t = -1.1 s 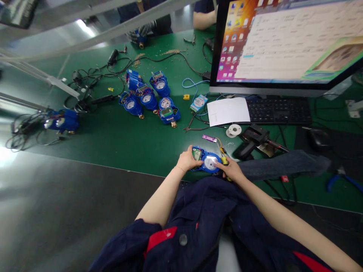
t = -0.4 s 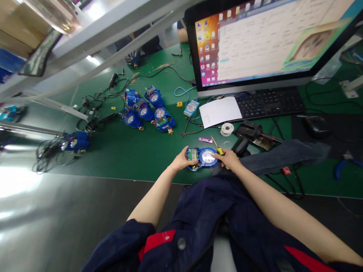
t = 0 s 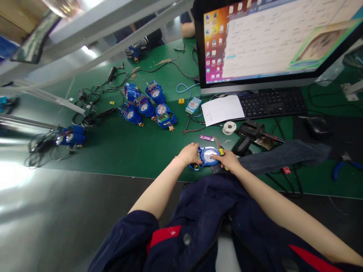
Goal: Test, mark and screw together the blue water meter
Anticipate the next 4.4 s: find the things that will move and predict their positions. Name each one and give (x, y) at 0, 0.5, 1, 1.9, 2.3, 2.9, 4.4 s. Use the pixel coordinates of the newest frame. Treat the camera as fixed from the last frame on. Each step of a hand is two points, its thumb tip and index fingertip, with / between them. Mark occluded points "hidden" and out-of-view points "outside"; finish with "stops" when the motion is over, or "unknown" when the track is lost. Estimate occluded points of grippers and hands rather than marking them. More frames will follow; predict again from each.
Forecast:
yellow-handled screwdriver: (221, 150) (210, 138) (209, 139) (210, 138) (210, 138) (206, 141) (202, 144)
left hand: (202, 164)/(200, 147) (200, 173)/(201, 158) (200, 172)/(207, 161) (201, 173)/(208, 161) (201, 173)/(208, 162) (196, 172)/(204, 161) (197, 174)/(198, 163)
right hand: (212, 153)/(218, 156) (204, 143)/(209, 144) (200, 144)/(209, 143) (201, 144)/(210, 143) (202, 144)/(210, 142) (198, 149)/(206, 143) (198, 149)/(203, 146)

